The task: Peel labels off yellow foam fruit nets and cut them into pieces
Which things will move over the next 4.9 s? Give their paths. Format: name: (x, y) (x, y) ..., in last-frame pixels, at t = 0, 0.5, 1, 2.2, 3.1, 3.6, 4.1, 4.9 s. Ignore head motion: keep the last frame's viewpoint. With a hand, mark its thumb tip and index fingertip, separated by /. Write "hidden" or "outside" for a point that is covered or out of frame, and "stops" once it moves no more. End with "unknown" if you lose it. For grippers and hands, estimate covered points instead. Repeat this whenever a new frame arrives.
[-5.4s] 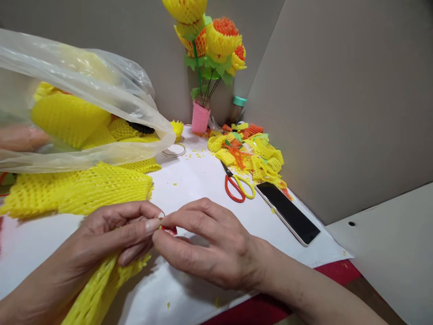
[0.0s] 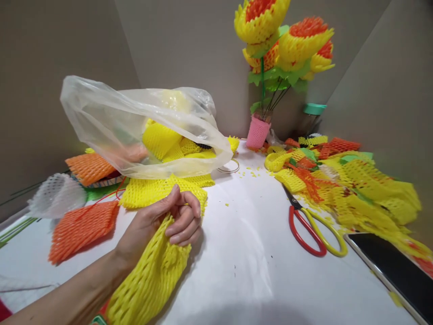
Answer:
yellow foam fruit net: (150, 271) (119, 313) (112, 310) (218, 225) (216, 222) (215, 205) (225, 243) (235, 304)
red and green sticker label: (99, 320) outside outside (189, 231) (189, 197) (190, 181) (207, 207) (225, 232)
left hand: (181, 186)/(202, 214) (172, 189)/(186, 216) (145, 166)/(171, 176) (213, 217)/(215, 197) (201, 198)/(199, 193) (196, 195)/(189, 169) (212, 224)/(210, 205) (215, 245)/(216, 237)

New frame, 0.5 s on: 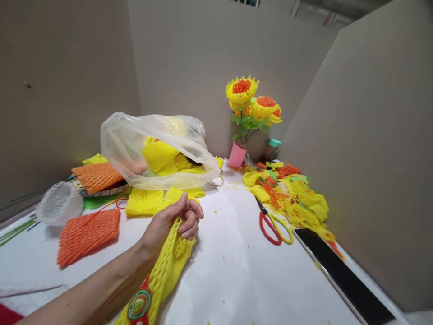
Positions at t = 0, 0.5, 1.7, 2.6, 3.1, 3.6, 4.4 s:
yellow foam fruit net: (161, 271) (152, 274) (216, 221) (216, 217) (214, 206) (223, 230) (231, 261)
red and green sticker label: (139, 305) (137, 304) (197, 224) (197, 201) (197, 189) (210, 207) (223, 221)
left hand: (191, 193)/(199, 211) (177, 177)/(191, 184) (215, 212)/(213, 202) (206, 200)/(201, 199) (203, 198)/(195, 181) (215, 217)/(211, 207) (216, 232)/(216, 227)

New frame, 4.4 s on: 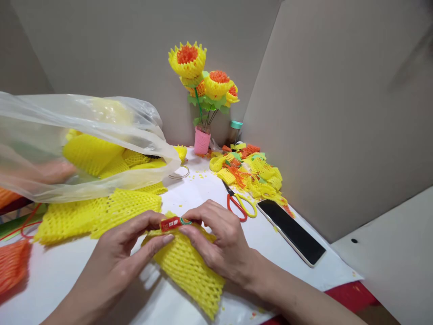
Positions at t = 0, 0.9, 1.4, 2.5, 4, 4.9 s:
yellow foam fruit net: (188, 266) (180, 285) (173, 285) (171, 286) (184, 283) (179, 289)
red and green sticker label: (177, 222) (175, 235) (178, 241) (179, 249) (173, 234) (173, 235)
left hand: (171, 236)/(171, 230) (167, 251)/(179, 244) (164, 236)/(166, 233) (183, 252)/(172, 236) (173, 247)/(180, 238) (167, 254)/(169, 245)
right hand: (182, 226)/(182, 227) (178, 239)/(174, 236) (182, 240)/(170, 223) (178, 256)/(179, 229) (181, 235)/(180, 236) (178, 241)/(179, 242)

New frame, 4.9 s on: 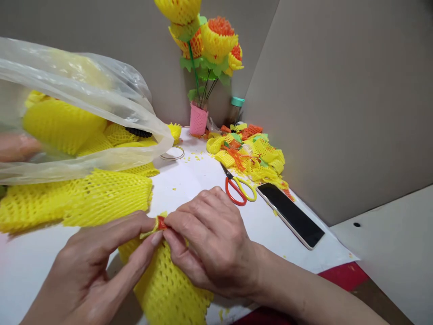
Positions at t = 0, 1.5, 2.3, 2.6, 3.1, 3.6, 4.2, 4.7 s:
yellow foam fruit net: (168, 284) (168, 292) (167, 291) (168, 290) (168, 290) (166, 294) (168, 288) (168, 288)
red and green sticker label: (162, 222) hidden hidden hidden hidden (162, 228) (165, 232) (167, 230)
left hand: (154, 245)/(157, 233) (154, 246)/(161, 253) (166, 240)/(176, 229) (153, 244)/(168, 232) (150, 243)/(166, 232) (152, 241)/(162, 243) (147, 249)/(160, 238) (159, 245)/(167, 226)
right hand: (166, 230)/(169, 230) (170, 236)/(170, 246) (167, 234)/(165, 234) (169, 232)/(166, 233) (167, 235)/(164, 231) (166, 239)/(168, 243) (166, 249)/(171, 241) (162, 253)/(174, 236)

